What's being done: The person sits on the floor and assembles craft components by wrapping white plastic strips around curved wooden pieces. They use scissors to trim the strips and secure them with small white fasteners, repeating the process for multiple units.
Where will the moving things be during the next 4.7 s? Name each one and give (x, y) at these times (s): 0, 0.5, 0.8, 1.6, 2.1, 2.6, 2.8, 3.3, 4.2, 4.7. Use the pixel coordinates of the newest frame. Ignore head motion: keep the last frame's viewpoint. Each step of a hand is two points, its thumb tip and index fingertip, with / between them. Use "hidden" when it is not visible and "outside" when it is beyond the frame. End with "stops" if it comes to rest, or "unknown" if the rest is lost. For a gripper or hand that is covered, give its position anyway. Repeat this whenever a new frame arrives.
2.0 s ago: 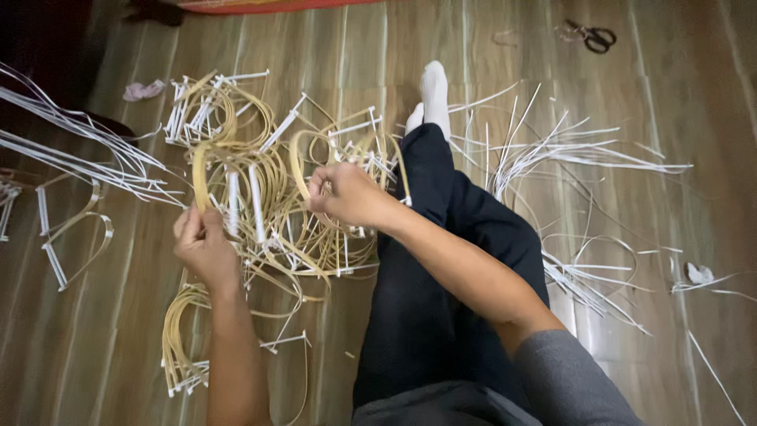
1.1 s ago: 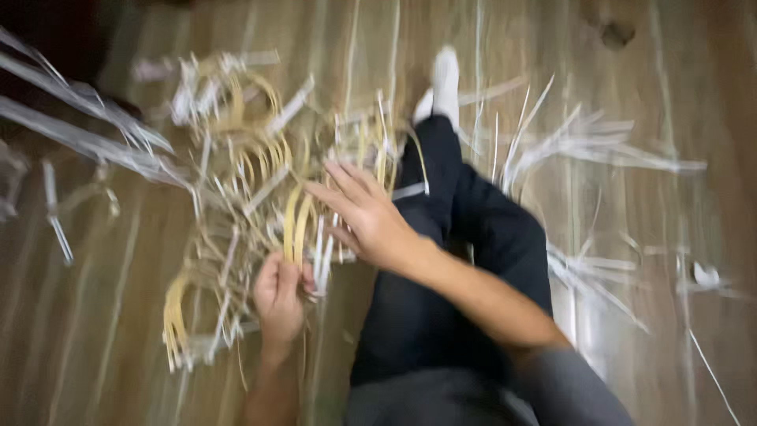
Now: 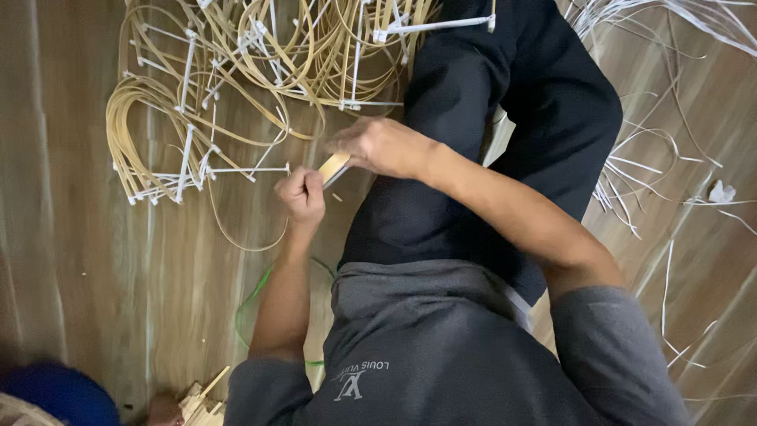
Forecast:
curved wooden pieces with white crossbars: (334, 168) (338, 166) (344, 168) (342, 172) (344, 174) (347, 173) (345, 167) (330, 165) (274, 88) (330, 46)
left hand: (312, 172)/(315, 179) (314, 174)/(322, 183) (331, 177)/(337, 183) (332, 178)/(334, 190) (335, 181)/(336, 195) (335, 180)/(339, 192) (331, 173)/(334, 186) (314, 169)/(317, 183) (137, 136)/(171, 155) (197, 100)/(228, 122)
right hand: (349, 168)/(325, 148) (356, 145)/(361, 146) (363, 152)/(367, 155) (357, 160)/(358, 161) (362, 162)/(366, 163) (362, 162)/(360, 164) (360, 162)/(355, 159) (351, 163)/(360, 150) (567, 151)/(566, 136) (516, 254)/(513, 257)

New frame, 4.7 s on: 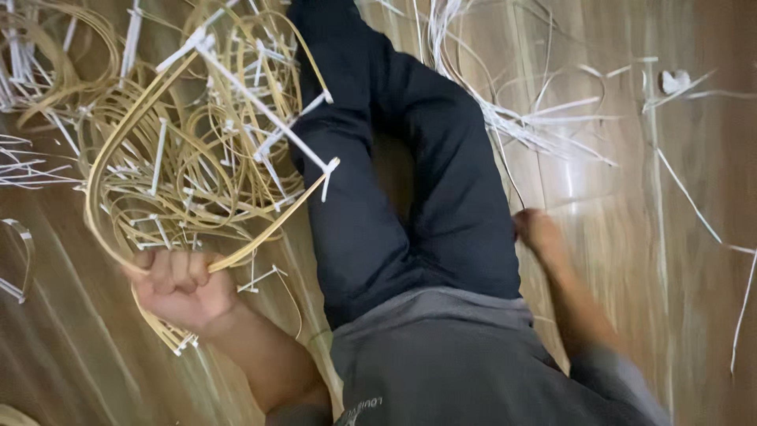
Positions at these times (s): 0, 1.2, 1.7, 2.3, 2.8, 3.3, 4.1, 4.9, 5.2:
curved wooden pieces with white crossbars: (201, 172) (195, 147) (203, 125) (219, 137) (210, 139) (218, 140) (217, 137) (281, 193) (271, 198)
large black scissors: hidden (520, 236) (407, 274) (416, 263) (414, 262) (409, 267) (423, 243) (320, 228) (356, 209)
left hand: (127, 265)/(145, 271) (140, 243)/(141, 245) (170, 225)/(171, 237) (174, 234)/(175, 250) (181, 238)/(181, 251) (181, 238)/(185, 251) (167, 241)/(182, 265) (181, 293)/(205, 307) (185, 289)/(209, 302)
right hand: (505, 220)/(507, 223) (507, 243)/(522, 238) (424, 291)/(419, 317) (434, 255)/(420, 308) (433, 254)/(417, 311) (431, 250)/(405, 310) (439, 243)/(429, 287) (316, 252)/(285, 257) (352, 216)/(324, 244)

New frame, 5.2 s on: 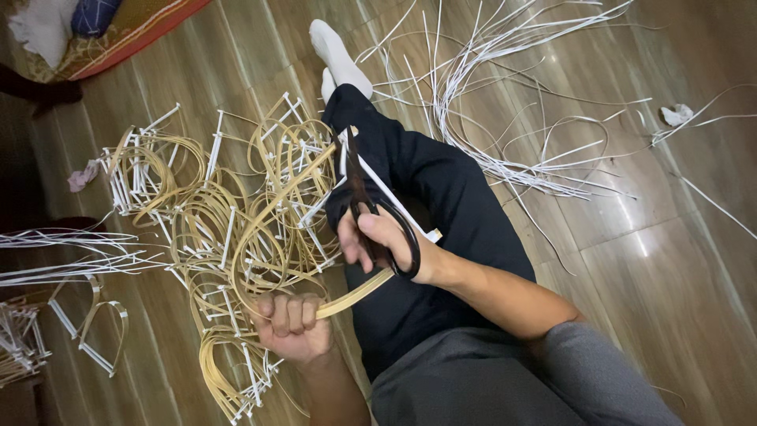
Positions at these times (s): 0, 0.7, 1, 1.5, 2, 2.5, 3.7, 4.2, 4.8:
curved wooden pieces with white crossbars: (313, 231) (295, 235) (355, 253) (357, 255) (356, 249) (357, 258) (349, 241) (351, 235) (347, 232)
large black scissors: (369, 213) (516, 185) (547, 278) hidden hidden hidden hidden hidden hidden
left hand: (248, 306)/(266, 313) (199, 322)/(232, 325) (336, 278)/(337, 290) (339, 269)/(340, 284) (349, 255)/(352, 271) (350, 280)/(345, 286) (346, 278)/(342, 293) (337, 268)/(330, 283) (333, 258)/(326, 273)
right hand: (364, 214)/(349, 245) (494, 193)/(493, 226) (533, 270)/(545, 265) (534, 272)/(536, 272) (370, 257)/(356, 229) (377, 268)/(361, 247) (381, 249)/(361, 225) (467, 116)/(467, 104) (474, 92)/(473, 93)

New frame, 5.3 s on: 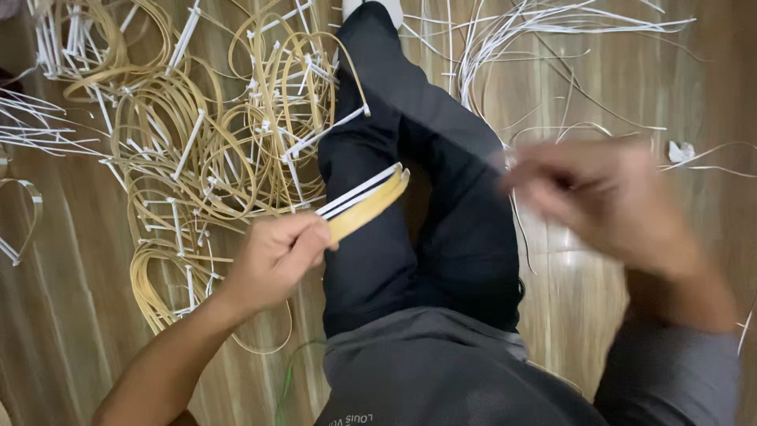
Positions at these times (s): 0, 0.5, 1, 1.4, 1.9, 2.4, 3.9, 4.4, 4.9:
curved wooden pieces with white crossbars: (355, 213) (351, 225) (362, 230) (357, 227) (357, 224) (356, 223) (374, 211) (328, 182) (308, 166)
short white plastic strip: (461, 144) (450, 131) hidden hidden hidden hidden hidden hidden hidden
long white plastic strip: hidden hidden hidden hidden (478, 94) (511, 79) (348, 219) (394, 227) (414, 209)
left hand: (323, 235)/(329, 252) (315, 248)/(324, 268) (330, 261)/(332, 280) (317, 264)/(316, 283) (324, 263)/(317, 283) (319, 258)/(317, 276) (347, 229)/(351, 249) (286, 184)/(310, 218) (264, 172)/(288, 199)
right hand: (519, 176)/(509, 167) (580, 170)/(568, 158) (559, 195)/(571, 183) (512, 144)/(514, 133) (479, 105)/(483, 95) (517, 88)/(516, 88) (378, 285)/(381, 278) (485, 274)/(486, 264) (642, 267)/(648, 260)

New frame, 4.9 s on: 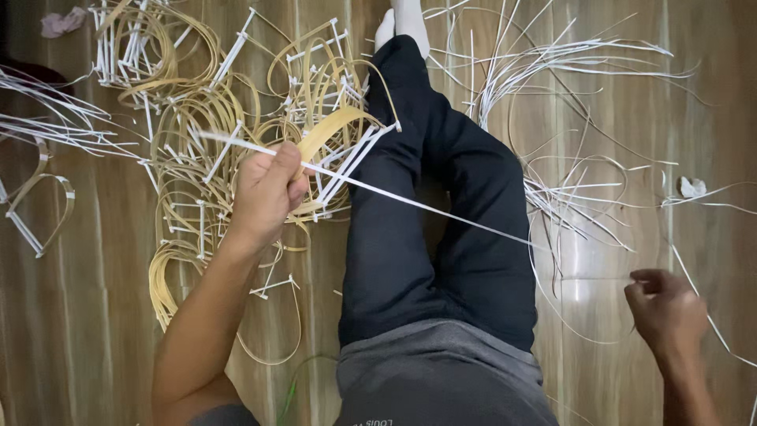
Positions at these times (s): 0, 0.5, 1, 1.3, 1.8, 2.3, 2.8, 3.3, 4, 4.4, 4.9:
curved wooden pieces with white crossbars: (329, 144) (346, 154) (399, 220) (398, 215) (396, 215) (397, 205) (431, 241) (406, 200) (386, 216) (392, 189) (387, 185)
long white plastic strip: (420, 206) (422, 237) (477, 247) (471, 243) (487, 255) (492, 264) (395, 190) (480, 249) (417, 167) (439, 184) (427, 185)
left hand: (288, 144)/(306, 174) (313, 164)/(321, 193) (385, 236)/(374, 252) (385, 226)/(375, 244) (374, 218)/(372, 246) (358, 215)/(360, 239) (393, 233)/(392, 260) (369, 194)/(377, 210) (386, 214)/(384, 233) (360, 196)/(361, 217) (361, 196)/(364, 213)
right hand: (634, 284)/(639, 278) (618, 284)/(628, 266) (394, 262)/(387, 260) (391, 265)/(394, 254) (402, 246)/(411, 265) (393, 233)/(404, 249) (394, 163)/(385, 167) (384, 218)/(388, 164) (399, 229)/(398, 224) (389, 252)/(386, 250) (385, 253)/(382, 248)

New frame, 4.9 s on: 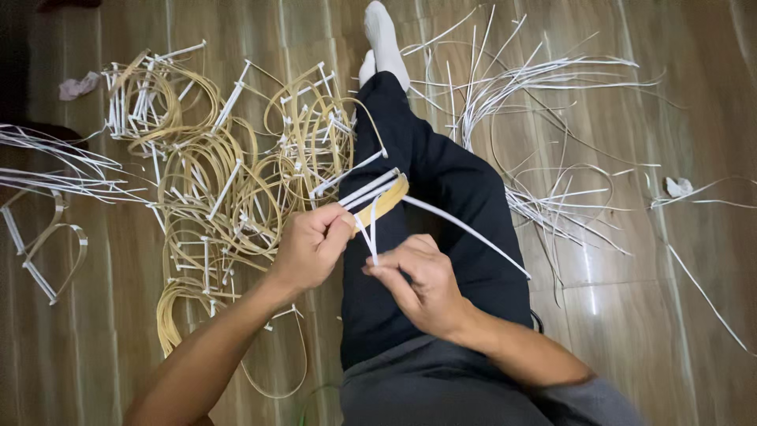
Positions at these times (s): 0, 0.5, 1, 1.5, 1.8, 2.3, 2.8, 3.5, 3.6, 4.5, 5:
curved wooden pieces with white crossbars: (373, 205) (386, 215) (276, 117) (340, 157) (378, 176) (422, 242) (401, 239) (389, 259) (388, 255) (318, 161) (368, 195)
long white plastic strip: (408, 201) (429, 208) (400, 208) (401, 194) (460, 231) (364, 208) (464, 263) (370, 223) (369, 219) (421, 186) (418, 182)
left hand: (349, 216)/(353, 232) (355, 229)/(355, 251) (237, 124)/(245, 141) (309, 170)/(320, 182) (355, 194)/(360, 210) (372, 236)/(380, 261) (369, 256)/(378, 265) (381, 278)/(384, 295) (379, 272)/(385, 286) (384, 249)/(372, 252) (375, 244)/(369, 247)
right hand: (373, 267)/(370, 262) (368, 255)/(367, 252) (479, 236)/(485, 203) (473, 228)/(476, 207) (375, 221)/(373, 227) (357, 180)/(355, 177) (376, 275)/(373, 247) (411, 266)/(412, 276) (407, 260)/(402, 266) (421, 269)/(418, 275) (405, 255)/(401, 257)

